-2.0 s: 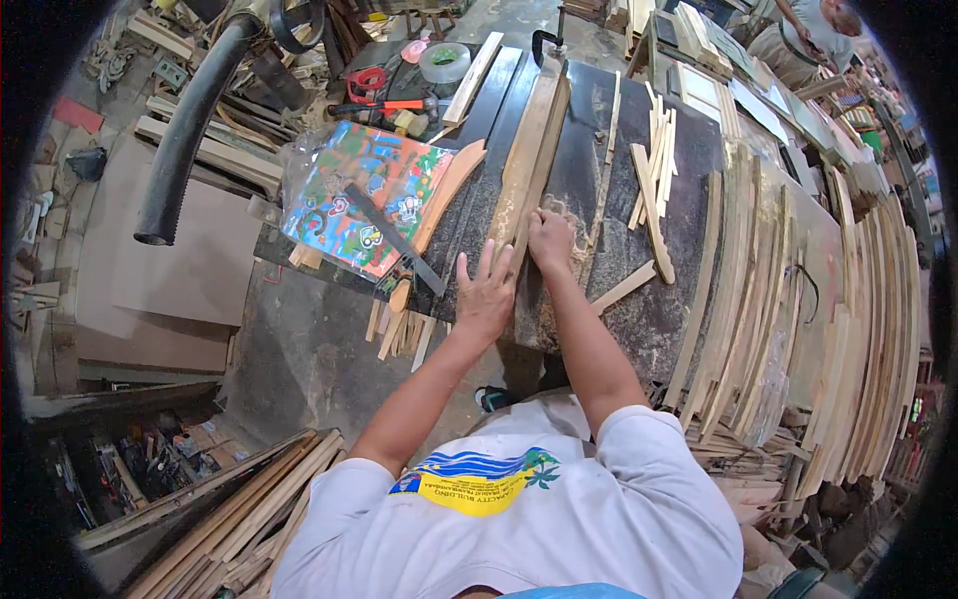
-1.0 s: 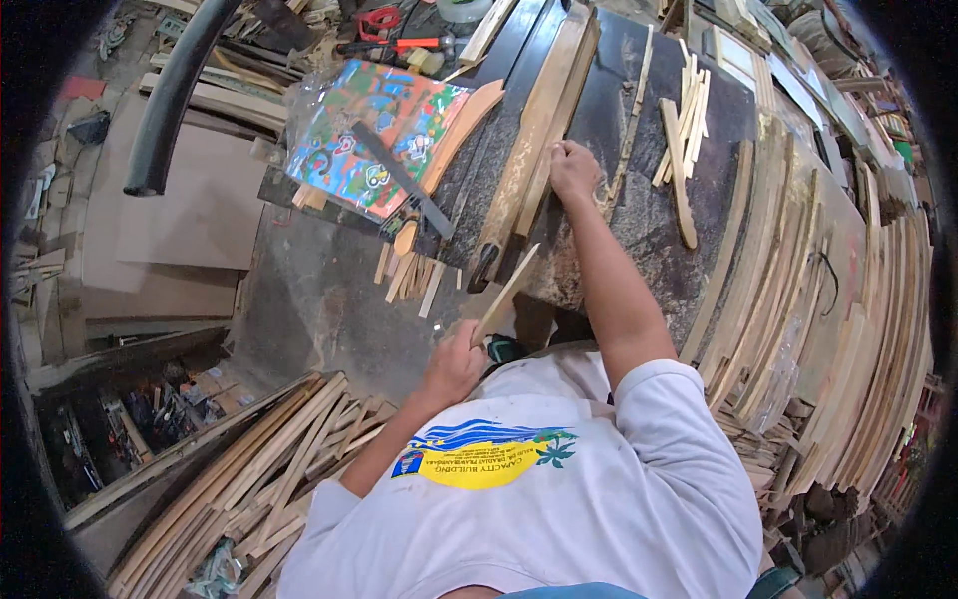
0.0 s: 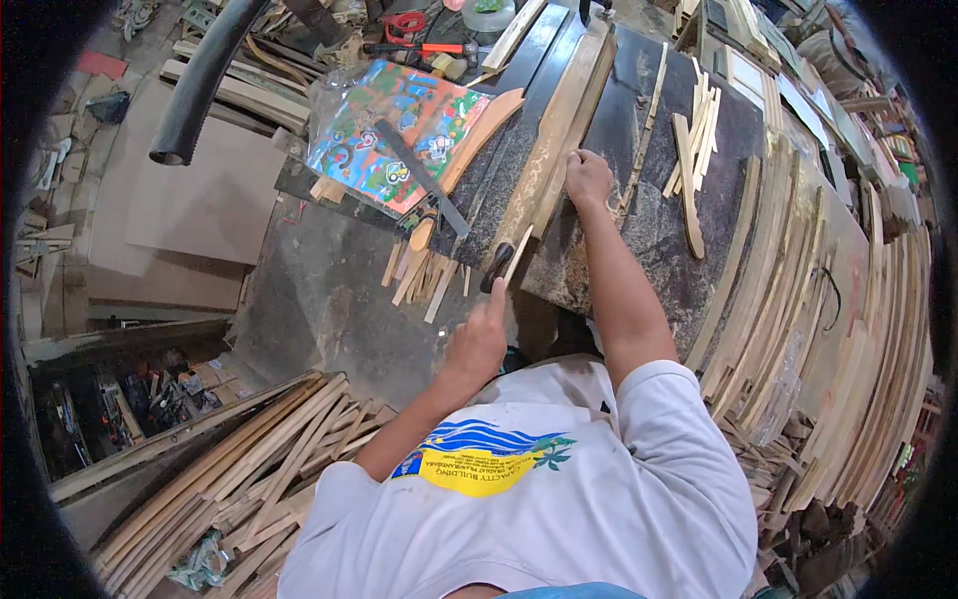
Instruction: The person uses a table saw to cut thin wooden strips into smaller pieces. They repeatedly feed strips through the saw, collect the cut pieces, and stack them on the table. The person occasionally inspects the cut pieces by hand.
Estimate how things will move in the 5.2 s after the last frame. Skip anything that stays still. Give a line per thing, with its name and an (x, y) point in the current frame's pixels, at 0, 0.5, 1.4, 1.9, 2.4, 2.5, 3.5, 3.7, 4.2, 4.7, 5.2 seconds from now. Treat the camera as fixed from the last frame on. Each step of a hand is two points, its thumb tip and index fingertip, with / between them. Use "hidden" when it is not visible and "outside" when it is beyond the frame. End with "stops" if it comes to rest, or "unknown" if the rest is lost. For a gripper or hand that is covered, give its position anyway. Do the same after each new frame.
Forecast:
thin wooden strip: (572, 138) (571, 139) (593, 88) (599, 68) (610, 44) (609, 44) (624, 52) (623, 53) (632, 53) (599, 155) (565, 204)
notched wooden push stick: (509, 273) (512, 267) (537, 206) (552, 172) (564, 142) (565, 139) (581, 87) (579, 54) (536, 108) (519, 215) (489, 326)
left hand: (493, 327)/(494, 283) (496, 320)/(498, 277) (521, 261)/(522, 216) (538, 213)/(536, 179) (551, 180)/(547, 149) (551, 176)/(548, 145) (572, 111)/(567, 88) (569, 86)/(563, 60) (519, 159)/(510, 122) (518, 271)/(512, 267) (487, 359)/(489, 352)
right hand: (573, 154)/(575, 154) (558, 194)/(559, 194) (577, 151)/(578, 149) (587, 124)/(589, 122) (594, 103)/(595, 102) (595, 101)/(595, 99) (603, 129)/(600, 130) (610, 151)/(606, 151) (595, 131)/(609, 138) (578, 184)/(598, 183) (568, 212)/(577, 205)

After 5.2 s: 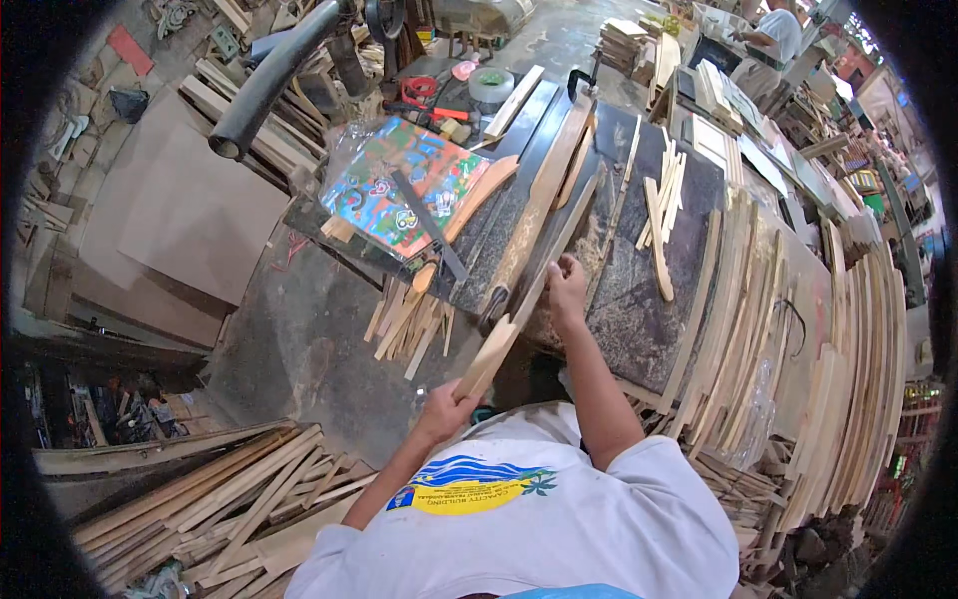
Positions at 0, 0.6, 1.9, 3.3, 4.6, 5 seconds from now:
thin wooden strip: (554, 255) (518, 297) (540, 242) (545, 230) (567, 197) (568, 194)
notched wooden push stick: (484, 362) (475, 397) (498, 312) (492, 340) (510, 301) (515, 292)
wooden push stick with rounded handle: (657, 240) (657, 240) (657, 240) (657, 240) (589, 245) (585, 235)
left hand: (480, 394)/(481, 389) (461, 423)/(460, 402) (503, 341)/(467, 313) (479, 392)/(478, 351) (495, 347)/(495, 307) (500, 333)/(499, 297)
right hand: (554, 265)/(561, 260) (540, 252)/(545, 245) (553, 218)/(554, 222) (540, 246)/(542, 247) (598, 270)/(598, 257) (591, 260)/(592, 248)

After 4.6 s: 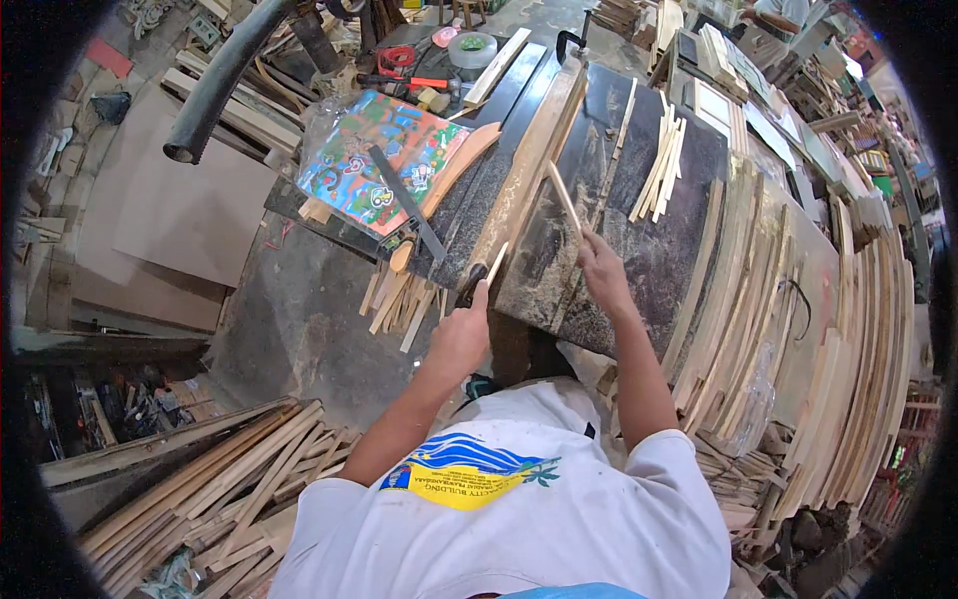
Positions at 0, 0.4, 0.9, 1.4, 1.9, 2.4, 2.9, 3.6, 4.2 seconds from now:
thin wooden strip: (542, 168) (543, 166) (550, 144) (561, 115) (574, 96) (580, 82) (583, 73) (589, 75) (637, 73)
notched wooden push stick: (489, 279) (494, 270) (500, 254) (513, 216) (526, 192) (533, 174) (539, 155) (531, 132) (477, 184)
wooden push stick with rounded handle: (573, 217) (568, 207) (575, 192) (584, 162) (593, 137) (597, 121) (601, 105) (613, 99) (652, 109)
left hand: (475, 328)/(474, 286) (479, 313)/(478, 275) (487, 290)/(488, 255) (503, 245)/(504, 216) (517, 217)/(518, 189) (527, 189)/(526, 168) (534, 170)/(533, 148) (538, 145)/(531, 114) (484, 216)/(479, 181)
right hand: (584, 244)/(584, 229) (575, 233)/(578, 219) (581, 218)/(584, 208) (594, 179)/(593, 175) (601, 156)/(598, 153) (604, 137)/(602, 133) (607, 121)/(605, 117) (620, 121)/(619, 123) (643, 136)/(646, 140)

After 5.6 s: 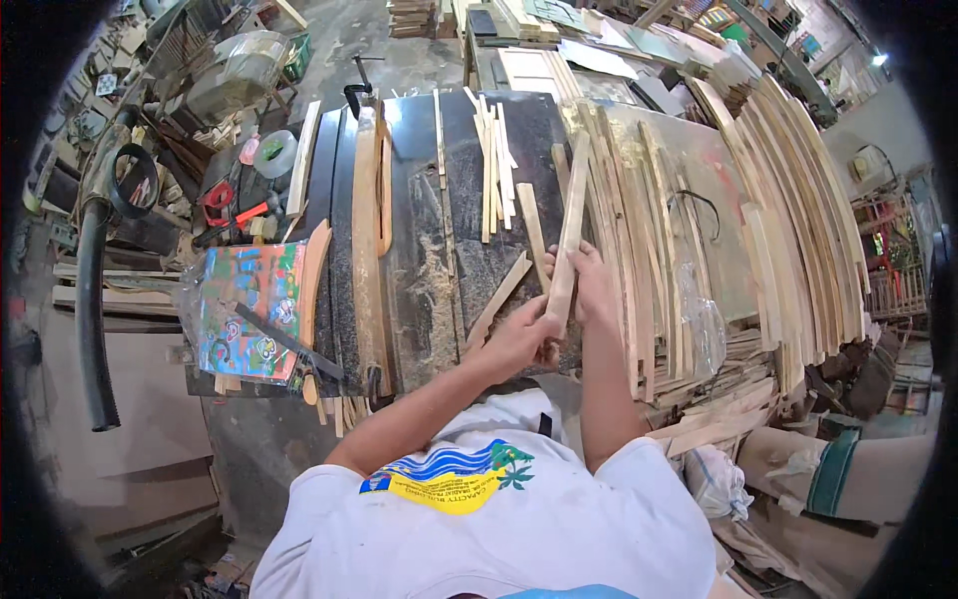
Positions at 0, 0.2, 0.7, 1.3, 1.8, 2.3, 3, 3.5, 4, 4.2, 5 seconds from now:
long squared wooden strip: (570, 232) (573, 212) (583, 199) (554, 244) (488, 311) (449, 328) (440, 316) (429, 336) (443, 330) stops
left hand: (548, 315)/(556, 307) (548, 269)/(575, 277) (554, 240)/(585, 249) (506, 364)/(512, 311) (436, 461)/(422, 420) (440, 464)/(417, 428) (422, 447)/(440, 427) (397, 439)/(429, 419) (413, 430)/(450, 399) (408, 424)/(448, 397) (404, 425)/(443, 403)
right hand: (573, 248)/(566, 246) (581, 221)/(573, 211) (596, 197)/(583, 195) (559, 190)/(556, 201) (557, 134)/(545, 139) (465, 225)/(450, 229) (450, 252)/(450, 239) (447, 268)/(439, 253) stops

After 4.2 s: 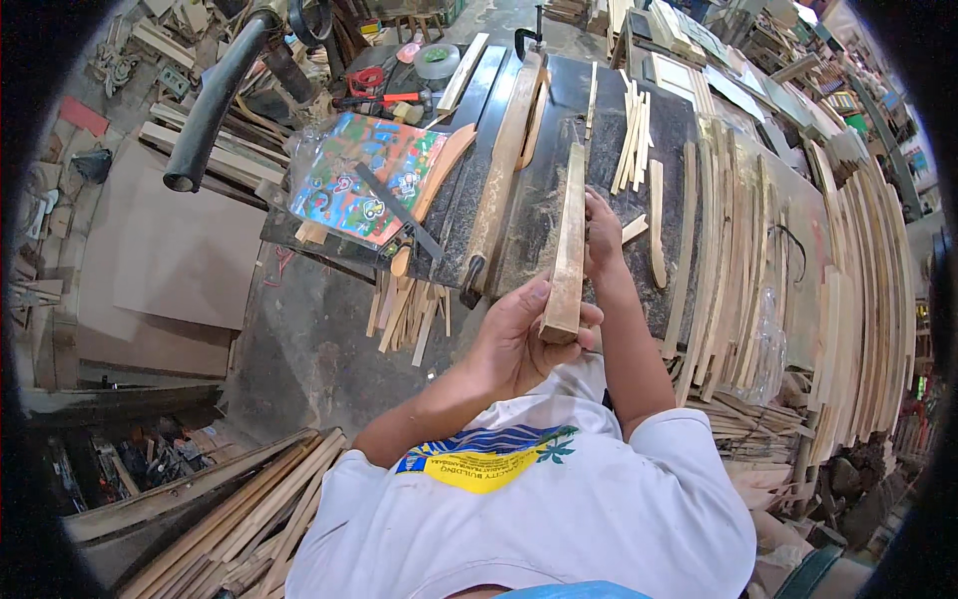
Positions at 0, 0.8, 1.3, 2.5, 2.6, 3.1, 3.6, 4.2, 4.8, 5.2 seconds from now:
long squared wooden strip: (572, 228) (569, 229) (567, 235) (504, 258) (502, 257) (507, 240) (514, 212) (521, 181) (527, 156) (527, 145)
left hand: (535, 274)/(578, 268) (531, 273)/(573, 271) (537, 291)/(571, 280) (474, 393)/(465, 356) (473, 394)/(466, 355) (473, 371)/(477, 342) (480, 338)/(485, 314) (484, 310)/(491, 289) (489, 287)/(498, 264) (497, 255)/(504, 229)
right hand: (585, 195)/(573, 184) (585, 191)/(575, 184) (580, 190)/(566, 189) (518, 216)/(520, 212) (518, 215)/(522, 210) (522, 199)/(524, 197) (527, 179)/(528, 179) (525, 181)/(527, 184) (520, 200)/(523, 199) (526, 174)/(528, 172)

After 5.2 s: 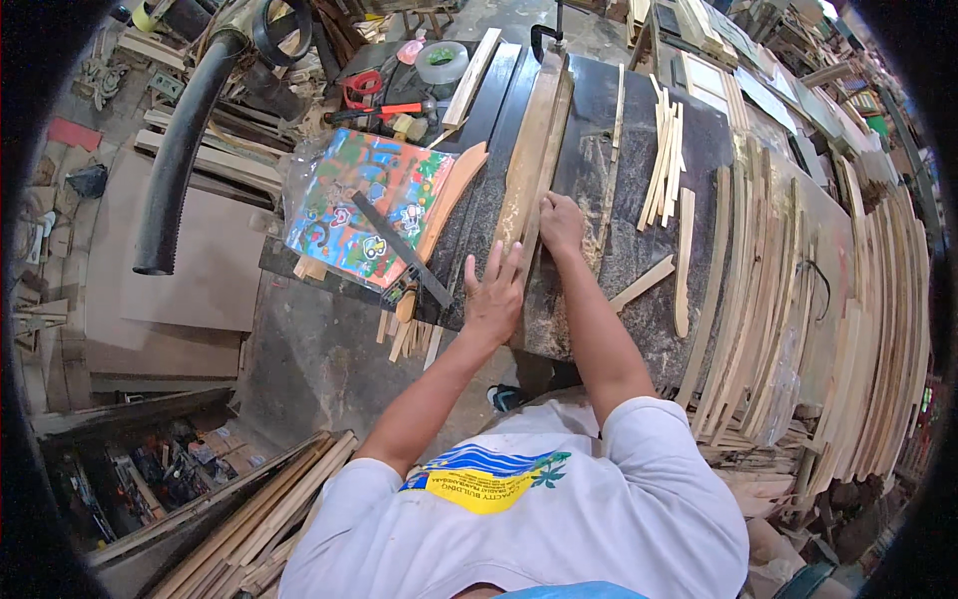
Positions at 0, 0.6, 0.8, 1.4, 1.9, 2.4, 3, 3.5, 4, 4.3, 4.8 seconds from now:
notched wooden push stick: (636, 288) (638, 286) (630, 285) (486, 344) (497, 319) (506, 296) (518, 243) (530, 193) (539, 159) (544, 136) (527, 102)
long squared wooden strip: (546, 168) (543, 175) (542, 175) (542, 184) (545, 175) (548, 157) (556, 125) (560, 103) (567, 75) (567, 77) (566, 141)
left hand: (511, 294)/(519, 267) (581, 318)/(585, 309) (605, 312)/(603, 308) (476, 390)/(470, 354) (488, 368)/(486, 325) (496, 346)/(494, 302) (508, 297)/(504, 253) (519, 244)/(515, 206) (528, 204)/(524, 171) (531, 175)/(528, 147) (515, 142)/(508, 113)
right hand: (544, 198)/(547, 194) (538, 212)/(540, 210) (537, 212)/(538, 209) (542, 207)/(543, 204) (542, 198)/(544, 196) (540, 211)/(542, 208) (549, 177)/(552, 172) (556, 144)/(560, 141) (561, 118)/(563, 116) (561, 119)/(562, 119) (558, 209)/(561, 210)

